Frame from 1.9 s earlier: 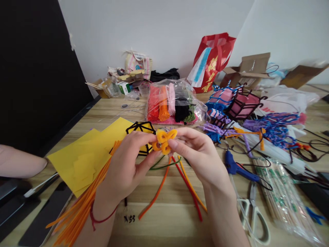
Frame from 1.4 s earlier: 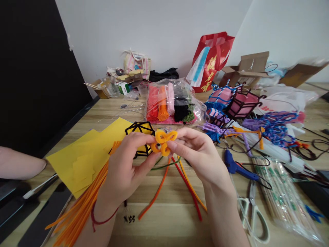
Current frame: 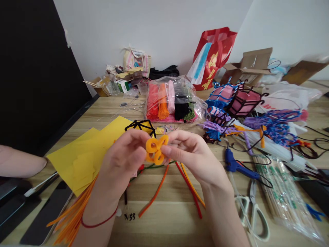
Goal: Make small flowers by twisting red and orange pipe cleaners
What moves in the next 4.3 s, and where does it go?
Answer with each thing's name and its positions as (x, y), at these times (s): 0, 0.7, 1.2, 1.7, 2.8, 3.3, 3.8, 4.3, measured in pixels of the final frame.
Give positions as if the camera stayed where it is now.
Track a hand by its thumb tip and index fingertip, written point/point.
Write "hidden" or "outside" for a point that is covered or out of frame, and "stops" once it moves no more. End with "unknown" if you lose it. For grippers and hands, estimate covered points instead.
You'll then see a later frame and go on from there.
orange pipe cleaner flower: (157, 149) (155, 152) (152, 142) (147, 142) (152, 139) (154, 135) (158, 143) (154, 143)
left hand: (151, 145)/(152, 144) (153, 141)/(145, 155) (146, 139)/(143, 147) (140, 151)/(144, 147) (150, 150)/(149, 142) (148, 147)/(152, 139) (149, 143)/(147, 133) (153, 141)/(151, 144)
right hand: (156, 158)/(163, 145) (154, 152)/(159, 145) (155, 143)/(159, 144) (157, 147)/(155, 144) (155, 150)/(161, 135) (162, 144)/(159, 138) (165, 150)/(165, 150) (161, 153)/(161, 154)

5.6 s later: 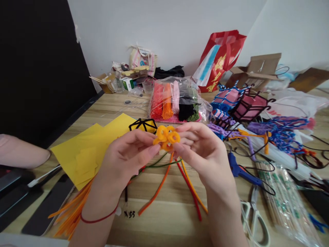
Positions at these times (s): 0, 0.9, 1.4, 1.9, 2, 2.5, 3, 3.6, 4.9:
orange pipe cleaner flower: (167, 137) (162, 142) (161, 143) (162, 143) (162, 143) (162, 139) (163, 143) (163, 144) (163, 148)
left hand: (163, 144)/(155, 148) (168, 139)/(157, 140) (163, 143)/(157, 140) (163, 144)/(157, 142) (162, 144)/(156, 142) (165, 146)/(161, 138) (164, 148)/(163, 143) (163, 148)/(163, 145) (172, 152)/(166, 149)
right hand: (169, 144)/(177, 132) (172, 147)/(176, 145) (172, 147)/(176, 153) (171, 147)/(188, 153) (170, 145)/(192, 154) (171, 144)/(192, 154) (175, 145)/(166, 145) (174, 144)/(170, 148) (169, 148)/(167, 149)

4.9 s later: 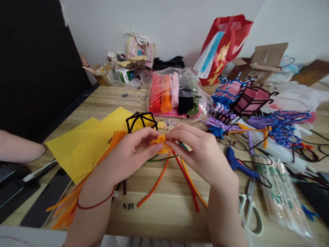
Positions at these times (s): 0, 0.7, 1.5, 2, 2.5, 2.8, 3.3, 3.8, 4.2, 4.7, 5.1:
orange pipe cleaner flower: (160, 143) (159, 143) (155, 139) (159, 129) (153, 130) (153, 134) (154, 135) (153, 133) (153, 131) stops
left hand: (169, 147)/(164, 143) (163, 143)/(158, 140) (158, 140)/(149, 137) (151, 125)/(155, 126) (154, 129)/(153, 125) (156, 132)/(154, 132) (158, 136)/(156, 134) (157, 133)/(155, 131) (150, 125)/(154, 126) (153, 133)/(154, 124) (154, 130)/(155, 123)
right hand: (166, 143)/(164, 144) (170, 145)/(171, 152) (160, 139)/(168, 143) (164, 130)/(172, 137) (162, 132)/(162, 137) (165, 134)/(160, 131) (165, 133)/(161, 136) (161, 130)/(162, 131) (158, 132)/(165, 130) (161, 138)/(157, 135) (164, 134)/(156, 135)

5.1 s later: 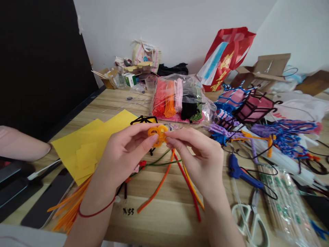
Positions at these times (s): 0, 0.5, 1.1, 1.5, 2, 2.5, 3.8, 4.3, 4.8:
orange pipe cleaner flower: (158, 134) (161, 130) (165, 135) (166, 135) (164, 142) (163, 141) (166, 134) (166, 139) (168, 136)
left hand: (160, 135)/(161, 128) (159, 136)/(152, 125) (160, 137)/(158, 135) (158, 135)/(156, 137) (157, 136)/(159, 140) (154, 133)/(152, 135) (157, 137)/(158, 133) (165, 139)/(164, 139) (165, 132)/(163, 132)
right hand: (170, 139)/(162, 139) (170, 139)/(170, 134) (163, 140)/(167, 137) (164, 138)/(170, 137) (164, 139)/(167, 138) (165, 140)/(168, 140) (173, 131)/(171, 131) (171, 136)/(172, 136) (179, 127)/(176, 135)

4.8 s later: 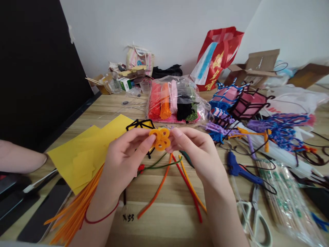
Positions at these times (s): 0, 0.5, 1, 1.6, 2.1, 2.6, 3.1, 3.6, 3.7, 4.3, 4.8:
orange pipe cleaner flower: (160, 139) (157, 140) (157, 140) (157, 140) (154, 132) (162, 136) (163, 144) (160, 148) stops
left hand: (158, 135)/(156, 135) (150, 134)/(150, 136) (142, 139)/(145, 136) (147, 134)/(147, 135) (158, 141)/(150, 125) (160, 142)/(156, 135) (157, 145)/(157, 140) (154, 145)/(157, 146) (155, 145)/(156, 147) (149, 138)/(150, 145) (161, 146)/(150, 151)
right hand: (168, 129)/(168, 137) (166, 132)/(164, 134) (145, 160)/(160, 135) (150, 152)/(162, 135) (154, 145)/(167, 132) (159, 137)/(163, 135) (158, 143)/(159, 141) (152, 151)/(159, 141) (153, 147)/(159, 141) (160, 142)/(161, 142) (158, 151)/(165, 143)

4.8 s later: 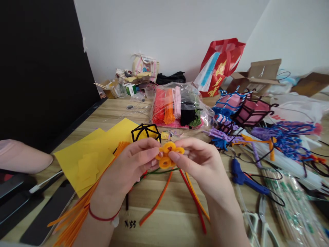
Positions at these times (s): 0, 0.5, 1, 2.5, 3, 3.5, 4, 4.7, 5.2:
orange pipe cleaner flower: (169, 155) (170, 145) (165, 150) (165, 144) (164, 141) (170, 140) (170, 144) stops
left hand: (169, 152)/(157, 156) (157, 139)/(159, 140) (160, 140)/(156, 146) (149, 139)/(150, 139) (159, 140)/(156, 152) (171, 147)/(164, 145) (168, 143)/(161, 143) (161, 145)/(164, 145) (160, 144)/(162, 145)
right hand: (166, 155)/(173, 148) (169, 145)/(175, 141) (159, 158)/(165, 145) (166, 146)/(168, 147) (167, 142)/(168, 146) (167, 144)/(170, 143) (167, 146)/(173, 143) stops

